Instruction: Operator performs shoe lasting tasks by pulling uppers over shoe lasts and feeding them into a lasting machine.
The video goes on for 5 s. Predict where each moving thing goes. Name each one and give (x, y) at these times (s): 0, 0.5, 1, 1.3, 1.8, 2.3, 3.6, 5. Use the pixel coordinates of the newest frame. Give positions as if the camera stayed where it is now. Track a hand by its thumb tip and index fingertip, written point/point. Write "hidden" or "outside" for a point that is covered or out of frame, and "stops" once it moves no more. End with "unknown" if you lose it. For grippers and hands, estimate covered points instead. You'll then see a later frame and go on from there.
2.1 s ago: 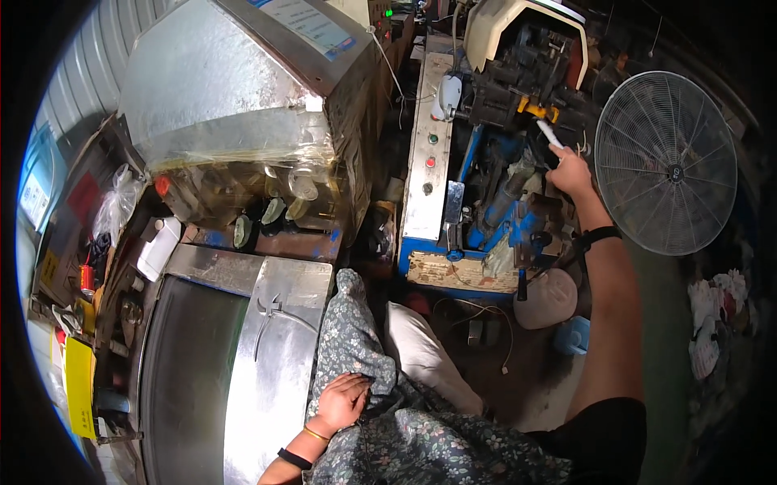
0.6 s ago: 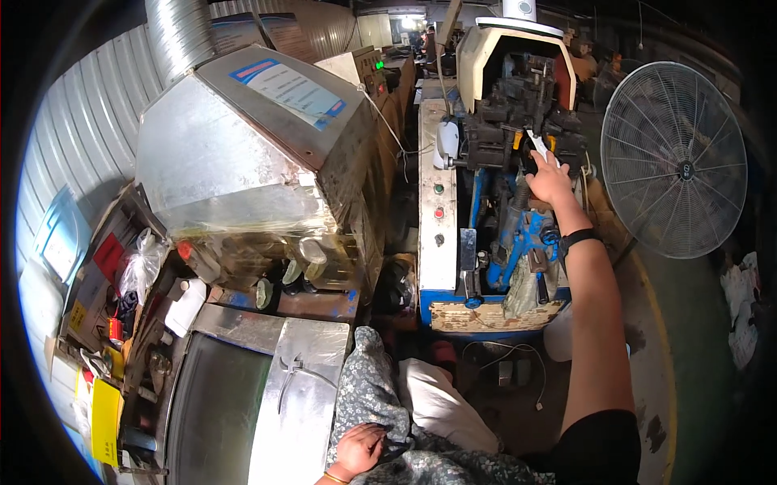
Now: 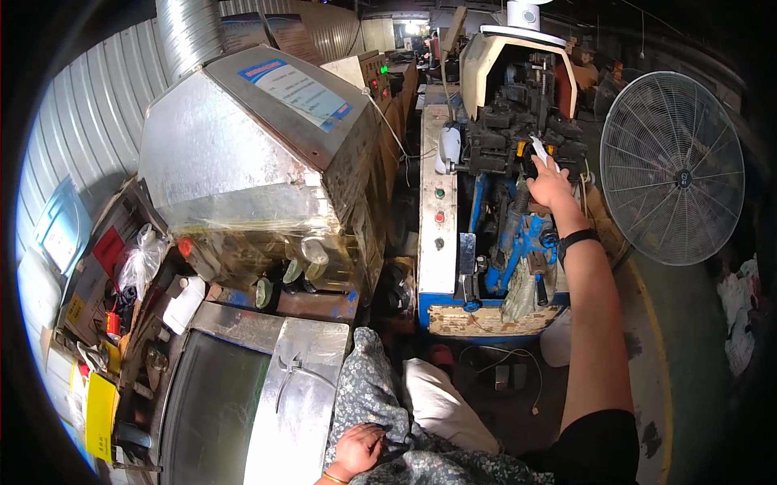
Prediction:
black shoe upper on a last with white insole: (538, 155) (539, 150) (541, 148) (538, 148) (540, 163) (519, 218) (237, 284) (240, 293)
left hand: (380, 440)/(383, 434) (382, 442)/(384, 434) (383, 441)/(385, 432) (382, 441)/(385, 433) (382, 440)/(383, 434) (362, 408)/(365, 396) (241, 304)/(233, 292) outside
right hand: (532, 182)/(536, 156) (527, 169)/(534, 147) (534, 166)/(542, 142) (531, 166)/(542, 145) (530, 188)/(545, 168) (508, 271)/(533, 235) (438, 430)/(436, 423) (412, 401)/(412, 396)

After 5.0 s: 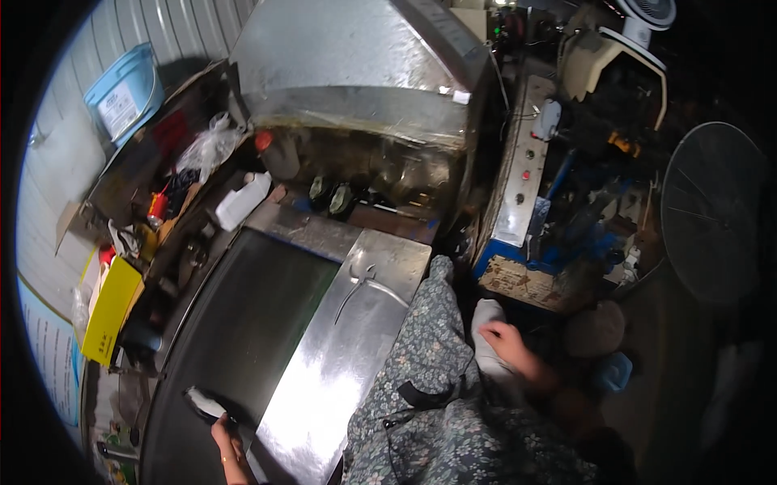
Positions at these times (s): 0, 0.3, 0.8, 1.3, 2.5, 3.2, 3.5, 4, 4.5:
black shoe upper on a last with white insole: (209, 407) (363, 315) (475, 362) (454, 342) (419, 349) (420, 352) (406, 358) (573, 225) (632, 174)
left hand: (221, 408)/(226, 408) (351, 390)/(345, 359) (468, 304)/(475, 315) (444, 308)/(438, 289) (412, 322)/(398, 326) (413, 298)/(406, 301) (375, 307)/(391, 308) (442, 370)/(446, 353) (443, 369)/(444, 358)
right hand: (480, 334)/(480, 329) (420, 274)/(420, 245) (473, 342)/(476, 317) (468, 321)/(464, 333) (425, 340)/(439, 316) (421, 295)/(424, 297) (418, 335)/(420, 317) (572, 265)/(588, 230) (631, 199)/(635, 174)

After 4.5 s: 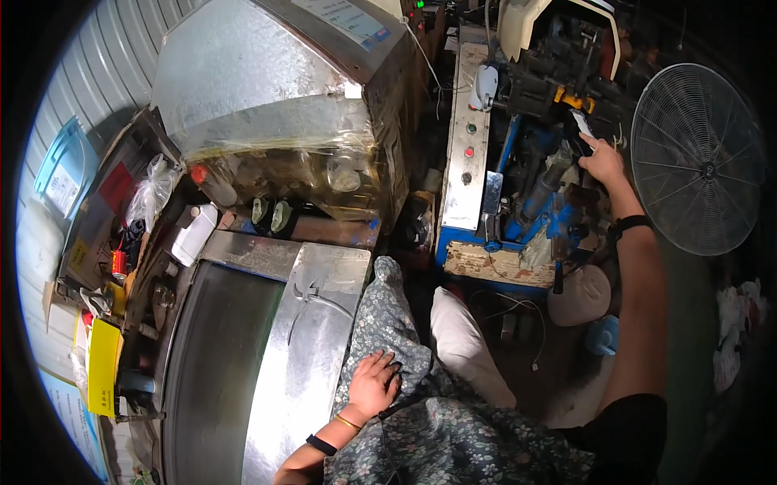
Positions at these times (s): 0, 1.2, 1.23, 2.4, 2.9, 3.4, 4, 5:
black shoe upper on a last with white insole: (580, 130) (572, 105) (573, 106) (577, 103) (572, 100) (570, 100) (582, 123) (395, 363)
left hand: (398, 378)/(397, 367) (392, 377)/(395, 366) (392, 377)/(395, 366) (396, 379)/(396, 368) (397, 373)/(397, 363) (399, 376)/(399, 366) (396, 377)/(398, 368) (381, 332)/(368, 313)
right hand: (583, 158)/(584, 129) (563, 127)/(566, 104) (564, 126)/(567, 104) (566, 119)/(568, 100) (567, 107)/(573, 87) (564, 110)/(572, 91) (576, 154)/(586, 124) (408, 351)/(415, 349)

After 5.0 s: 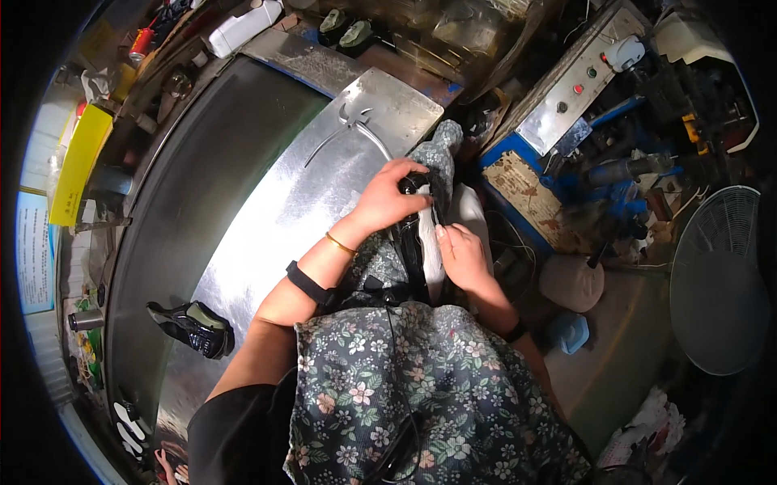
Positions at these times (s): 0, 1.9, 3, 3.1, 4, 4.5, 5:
black shoe upper on a last with white insole: (424, 240) (453, 81) (398, 51) stops
black shoe upper on a last with white insole: (194, 327) (194, 327) (420, 246) (423, 244) (415, 239) (419, 234) (394, 229)
left hand: (424, 199)/(420, 171) (235, 285)/(221, 272) (424, 153)/(446, 176) (431, 153)/(455, 176) (423, 192)/(426, 173) (430, 188)/(432, 170) (387, 175)/(378, 193)
right hand: (438, 234)/(443, 235) (471, 88)/(469, 86) (435, 202)/(444, 174) (440, 205)/(449, 176) (448, 213)/(414, 225) (431, 213)/(443, 205) (405, 224)/(426, 211)

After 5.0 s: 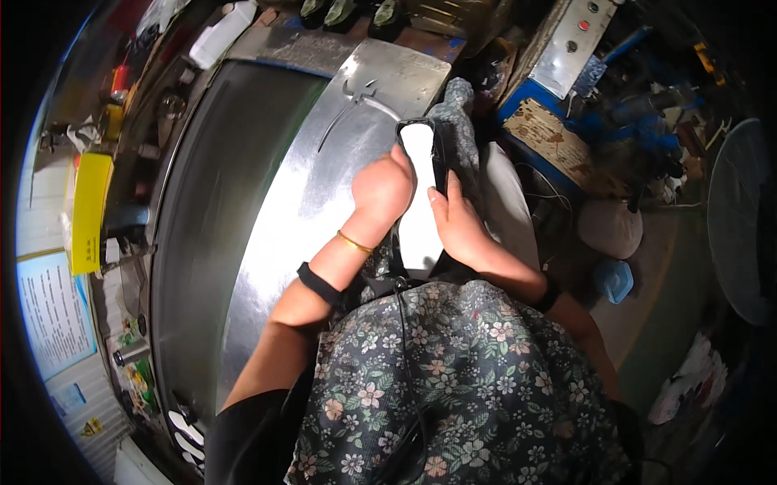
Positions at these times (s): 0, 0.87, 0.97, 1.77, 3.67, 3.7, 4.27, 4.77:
black shoe upper on a last with white insole: (420, 200) (427, 205) (420, 212) (541, 177) (701, 69) (706, 70) (711, 70) (713, 73)
left hand: (400, 144)/(395, 164) (416, 110)/(429, 125) (413, 124)/(411, 135) unknown
right hand: (430, 192)/(450, 175) (439, 106)/(436, 123) (426, 117)/(431, 121) (561, 216)/(556, 161) (685, 78)/(698, 69) (689, 79)/(701, 70) (705, 81)/(716, 72) (706, 81)/(717, 73)

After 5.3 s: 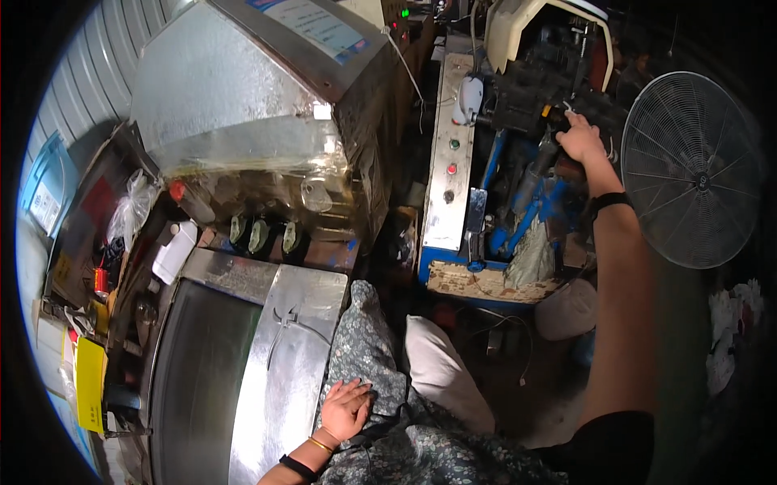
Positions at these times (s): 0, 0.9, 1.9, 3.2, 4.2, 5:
black shoe upper on a last with white insole: (567, 114) (562, 116) (376, 324) (316, 231) stops
black shoe upper on a last with white insole: outside outside outside outside (337, 460) (322, 401)
right hand: (561, 134)/(568, 111) (558, 137)/(567, 113) (395, 398)/(410, 337) (388, 375)/(384, 370) (355, 372)/(354, 358) (367, 373)/(375, 383)

